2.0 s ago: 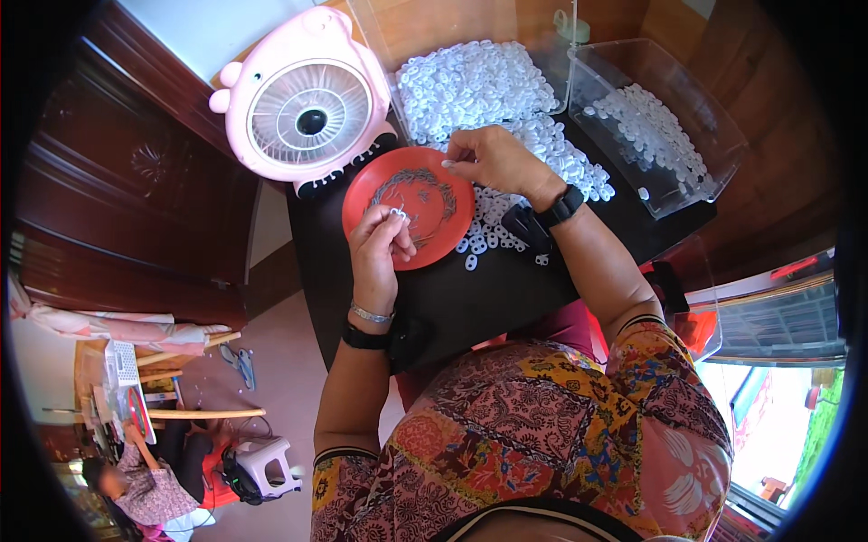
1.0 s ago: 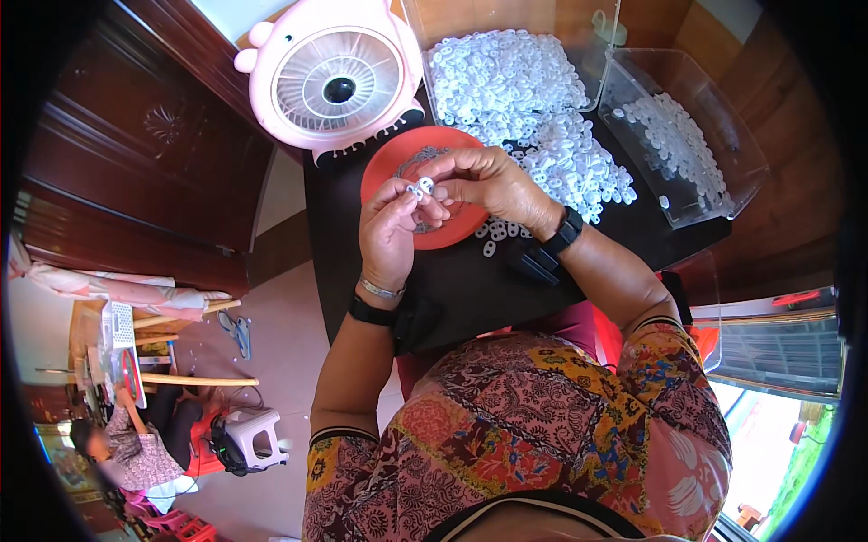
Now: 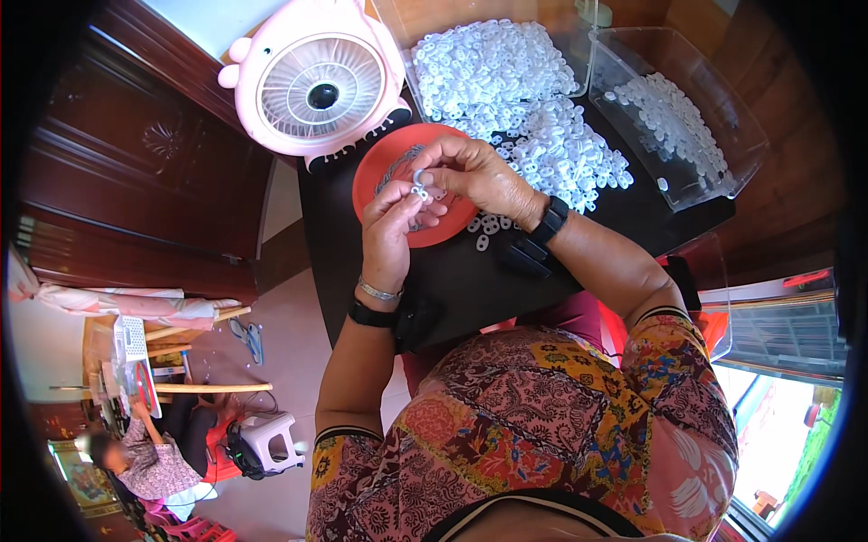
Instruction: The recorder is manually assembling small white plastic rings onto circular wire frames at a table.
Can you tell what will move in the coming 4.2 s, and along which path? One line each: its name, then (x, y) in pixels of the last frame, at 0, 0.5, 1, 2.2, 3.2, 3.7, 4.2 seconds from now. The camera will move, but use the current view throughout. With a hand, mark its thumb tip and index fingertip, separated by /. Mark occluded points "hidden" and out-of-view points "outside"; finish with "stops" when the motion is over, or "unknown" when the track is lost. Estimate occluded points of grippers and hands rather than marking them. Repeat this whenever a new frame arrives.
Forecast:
white oval plastic piece: (419, 178) (414, 179) (421, 175) (413, 184) (418, 197) hidden hidden
left hand: (414, 193)/(429, 194) (398, 194)/(415, 192) (405, 193)/(414, 202) (414, 192)/(421, 203) (402, 194)/(417, 203) (404, 195)/(414, 212) (398, 190)/(410, 206)
right hand: (426, 179)/(417, 172) (427, 180)/(419, 175) (432, 171)/(423, 167) (424, 190)/(416, 184) (421, 214)/(415, 195) (420, 211)/(420, 198) (441, 164)/(437, 148)

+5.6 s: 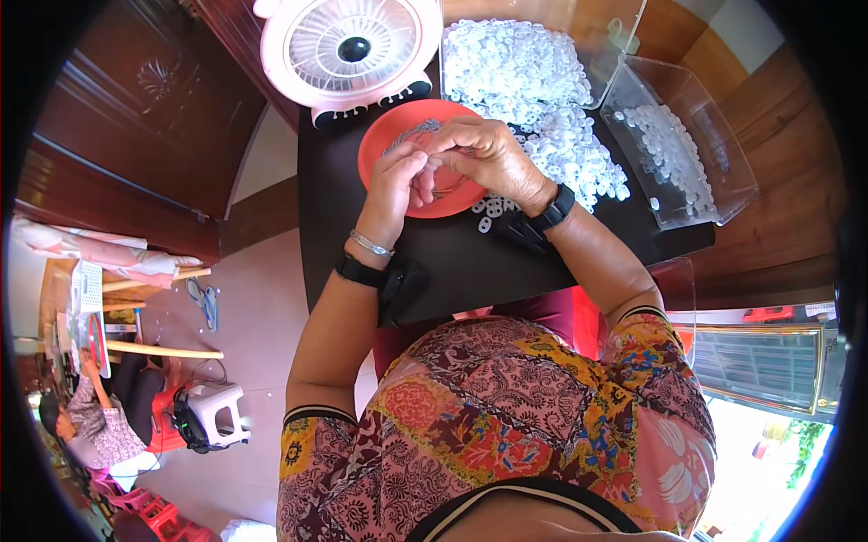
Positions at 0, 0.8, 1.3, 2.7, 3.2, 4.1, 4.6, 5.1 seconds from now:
white oval plastic piece: hidden (423, 158) (427, 161) (436, 165) (436, 169) (425, 159) stops
left hand: (419, 152)/(431, 168) (420, 156)/(427, 167) (422, 157)/(428, 169) (433, 166)/(433, 180) (434, 173)/(430, 187) (420, 159)/(424, 173) stops
right hand: (438, 162)/(431, 152) (453, 153)/(444, 142) (456, 155)/(460, 152) (439, 152)/(442, 166) (438, 162)/(448, 167) (512, 132)/(518, 134) (512, 130)/(511, 131) (508, 130)/(509, 128)

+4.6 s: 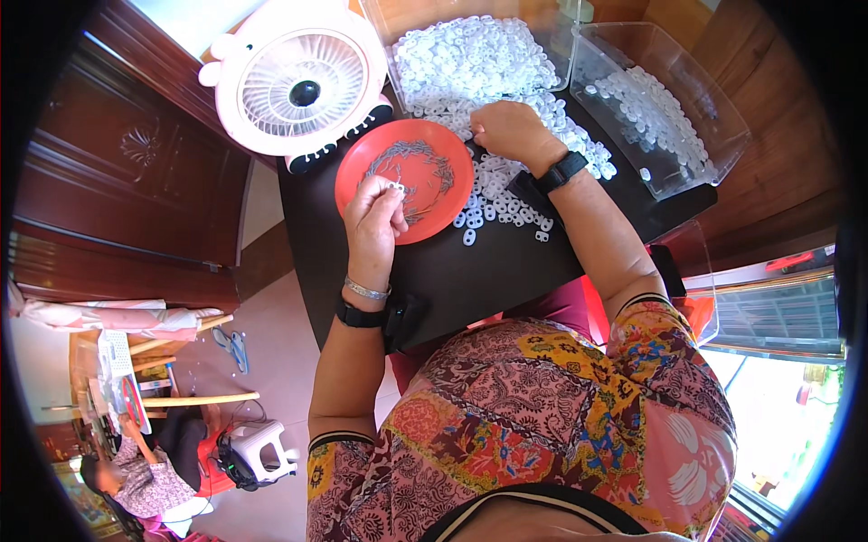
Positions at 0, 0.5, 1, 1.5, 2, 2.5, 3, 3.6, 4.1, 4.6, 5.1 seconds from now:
right hand: (484, 132)/(484, 132) (480, 132)/(482, 130) (478, 135)/(472, 135) (475, 141)/(470, 136) (478, 146)/(474, 144) (441, 136)/(442, 132) (414, 187)/(412, 181) (412, 172)/(403, 165) (411, 182)/(403, 176) (407, 204)/(400, 187) (407, 210)/(399, 184)

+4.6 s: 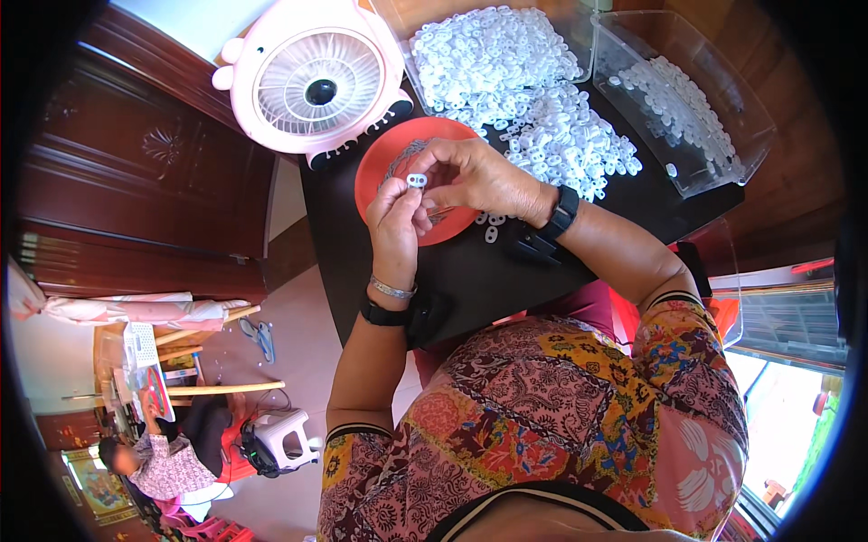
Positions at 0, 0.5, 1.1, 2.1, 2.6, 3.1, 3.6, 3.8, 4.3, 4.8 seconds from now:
left hand: (413, 188)/(422, 196) (409, 183)/(425, 192) (412, 187)/(427, 200) (406, 174)/(420, 188) (408, 175)/(420, 189) (407, 168)/(416, 182) (405, 170)/(413, 184) stops
right hand: (426, 201)/(419, 183) (426, 207)/(417, 181) (431, 201)/(429, 191) (538, 187)/(525, 157) (533, 172)/(533, 168) (498, 201)/(494, 189) (496, 187)/(500, 183) (496, 187)/(497, 179) (499, 186)/(491, 172) (493, 186)/(490, 174)

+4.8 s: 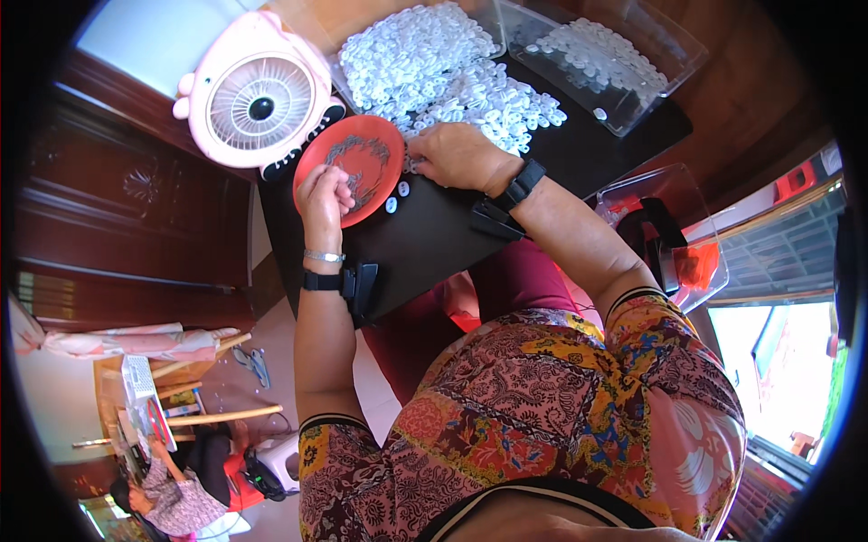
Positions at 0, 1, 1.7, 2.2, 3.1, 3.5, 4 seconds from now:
right hand: (422, 165)/(420, 155) (420, 165)/(416, 156) (423, 165)/(419, 157) (427, 166)/(423, 155) (426, 179)/(418, 179) (458, 179)/(452, 173) (459, 176)/(451, 172)

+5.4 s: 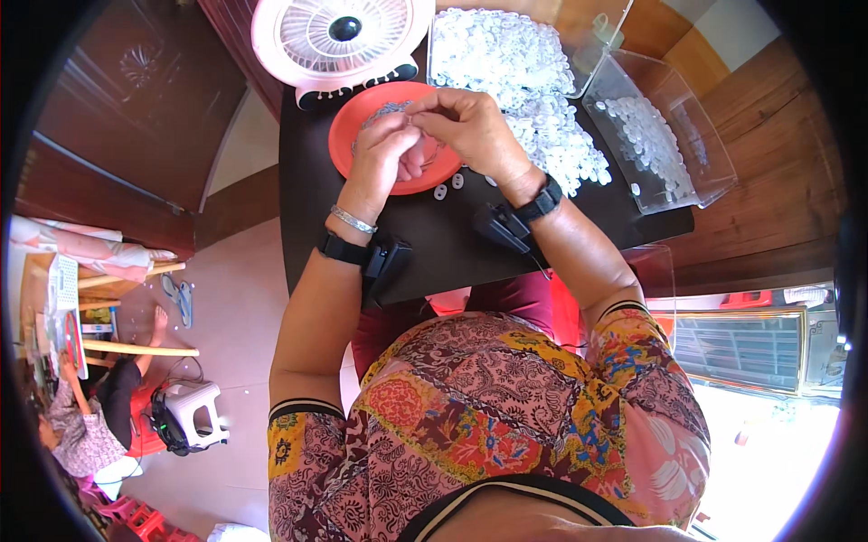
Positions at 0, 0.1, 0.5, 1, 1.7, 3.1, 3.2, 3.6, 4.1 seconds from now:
white oval plastic piece: hidden hidden hidden (378, 121) (395, 128) (408, 134) stops
left hand: (412, 128)/(424, 137) (402, 124)/(413, 134) (392, 122)/(401, 135) (378, 121)/(384, 129) (391, 126)/(399, 138) (400, 128)/(409, 134) (399, 130)/(410, 136) (395, 125)/(408, 135) (400, 132)/(402, 144)
right hand: (420, 121)/(414, 117) (413, 119)/(407, 114) (409, 140)/(405, 133) (429, 143)/(431, 136) (420, 157)/(421, 147) (414, 125)/(409, 129) (411, 129)/(406, 131) (413, 136)/(404, 132) (420, 120)/(416, 127)

